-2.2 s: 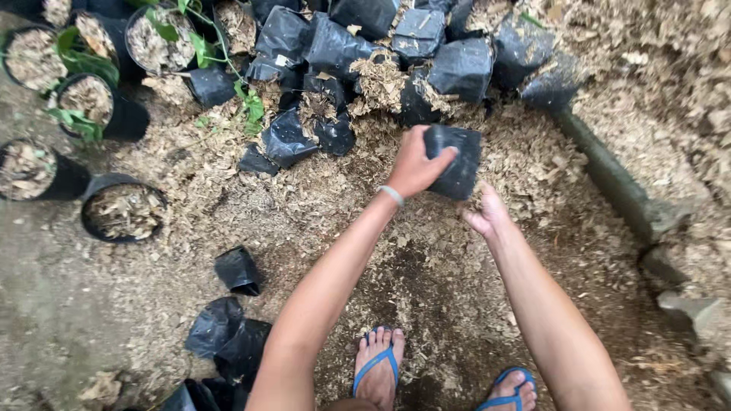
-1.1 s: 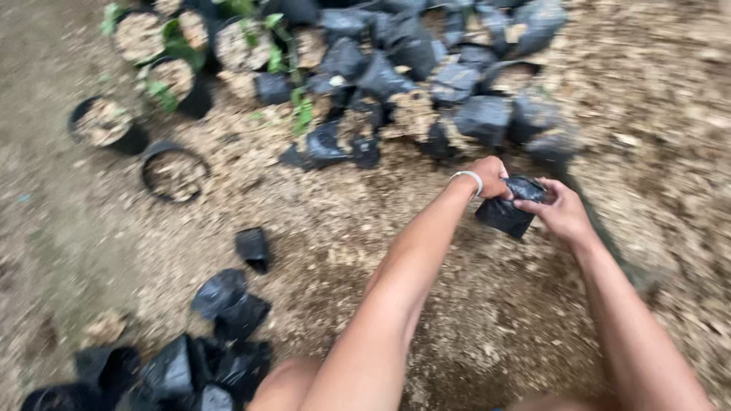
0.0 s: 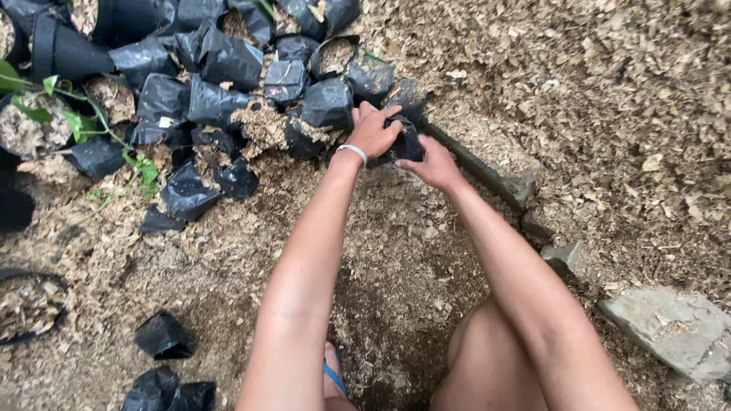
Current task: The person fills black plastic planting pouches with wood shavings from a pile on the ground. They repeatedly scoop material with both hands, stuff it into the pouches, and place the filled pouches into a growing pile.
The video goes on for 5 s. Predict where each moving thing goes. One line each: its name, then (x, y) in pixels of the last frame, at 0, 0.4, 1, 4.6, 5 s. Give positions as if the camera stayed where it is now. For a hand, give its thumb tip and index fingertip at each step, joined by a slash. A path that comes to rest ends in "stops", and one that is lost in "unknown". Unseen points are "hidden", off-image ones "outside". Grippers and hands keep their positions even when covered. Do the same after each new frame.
black plastic pouch: (402, 139) (400, 143) (414, 118) (215, 366) (183, 364)
left hand: (398, 127)/(397, 109) (401, 122)/(409, 109) (401, 106)/(397, 92) (213, 347)/(212, 334) (317, 363)/(325, 352)
right hand: (399, 166)/(410, 145) (412, 156)/(412, 151) (436, 122)/(424, 127) (378, 183)/(403, 154) (357, 197)/(374, 166)

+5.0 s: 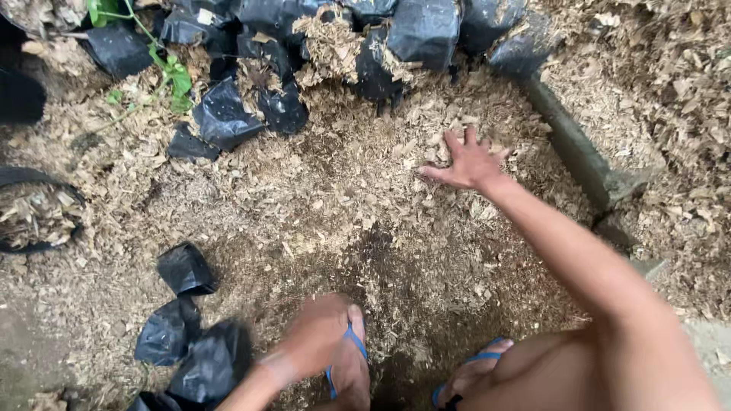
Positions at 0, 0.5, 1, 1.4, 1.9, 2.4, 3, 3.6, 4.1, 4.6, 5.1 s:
black pouch with wood shavings: (520, 49) (520, 49) (520, 49) (493, 94) (479, 146) (489, 163) (540, 165) (515, 150) (502, 146) (520, 152) (522, 133)
left hand: (343, 348)/(352, 337) outside/(475, 409) outside/(478, 409) (419, 368)/(425, 359) (418, 166)/(391, 97) (400, 141)/(398, 109) (434, 95)/(422, 70) (420, 73)/(410, 66) (413, 60)/(408, 59) (437, 79)/(411, 60) (401, 71)/(397, 80)
right hand: (420, 166)/(446, 126) (447, 152)/(469, 117) (466, 90)/(502, 51) (465, 116)/(508, 75) (423, 155)/(423, 126) (457, 104)/(421, 111) (499, 99)/(457, 102) (460, 118)/(442, 110) (445, 127)/(439, 116) (468, 93)/(460, 109) (460, 106)/(447, 99)

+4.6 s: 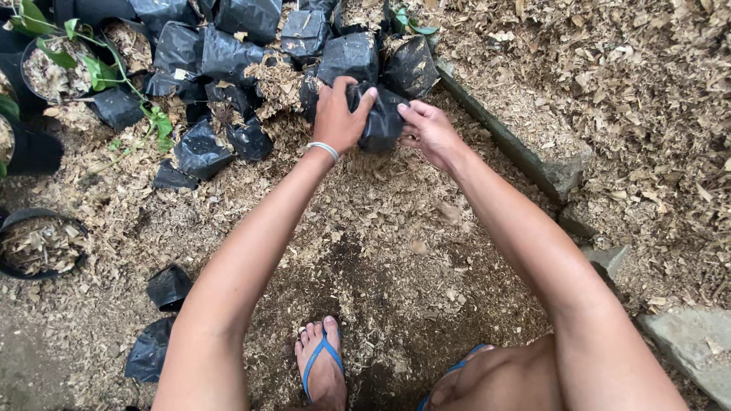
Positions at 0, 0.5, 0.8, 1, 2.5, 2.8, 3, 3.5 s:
small empty black pouch: (169, 288) (169, 288) (169, 288) (169, 288) (169, 288) (156, 333) (153, 397) outside
crumpled empty black pouch: (148, 351) (148, 351) (148, 351) (148, 351) (148, 351) (87, 392) outside outside
left hand: (374, 94)/(354, 84) (348, 93)/(349, 102) (349, 88)/(352, 91) (350, 84)/(352, 88) outside (140, 349)/(110, 333) (150, 391)/(136, 377) outside
right hand: (402, 102)/(400, 116) (392, 112)/(387, 109) (363, 145)/(363, 128) (367, 151)/(368, 134) unknown

